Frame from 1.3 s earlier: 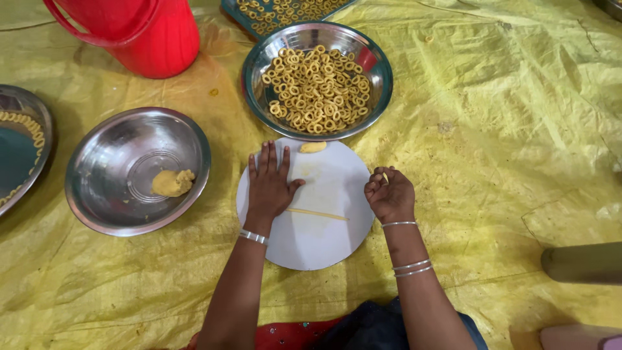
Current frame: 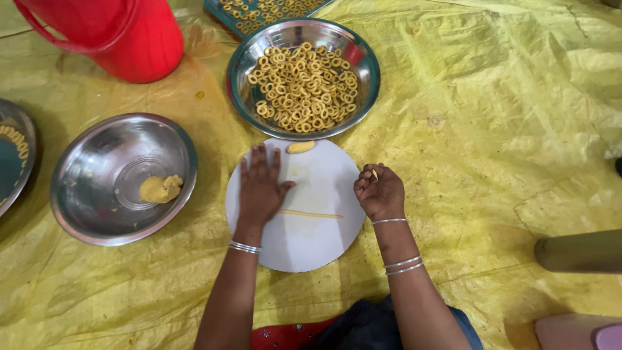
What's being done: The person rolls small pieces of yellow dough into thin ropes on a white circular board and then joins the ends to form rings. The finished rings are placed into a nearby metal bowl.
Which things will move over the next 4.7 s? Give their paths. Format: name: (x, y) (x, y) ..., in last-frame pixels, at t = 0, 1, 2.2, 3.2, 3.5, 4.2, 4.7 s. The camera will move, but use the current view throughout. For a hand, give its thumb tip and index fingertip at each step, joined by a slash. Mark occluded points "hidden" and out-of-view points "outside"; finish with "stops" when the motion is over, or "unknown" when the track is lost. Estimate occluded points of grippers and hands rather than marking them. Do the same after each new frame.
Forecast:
thin yellow dough rope: (294, 213) (299, 229) (296, 203) (298, 221) (295, 205) (297, 204) (295, 226)
left hand: (295, 180)/(275, 148) (295, 219)/(281, 183) (319, 187)/(288, 154) (353, 218)/(329, 174) (340, 183)/(316, 143) (335, 195)/(315, 158) (367, 223)/(350, 184)

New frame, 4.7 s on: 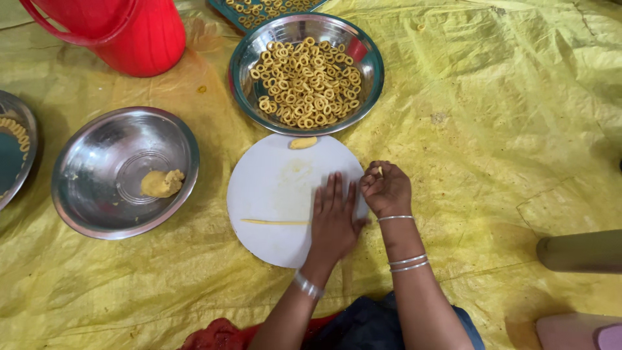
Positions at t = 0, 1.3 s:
thin yellow dough rope: (295, 223) (299, 205)
left hand: (367, 220)/(351, 181) (312, 238)/(313, 227)
right hand: (386, 163)/(382, 163) (380, 155)/(373, 150)

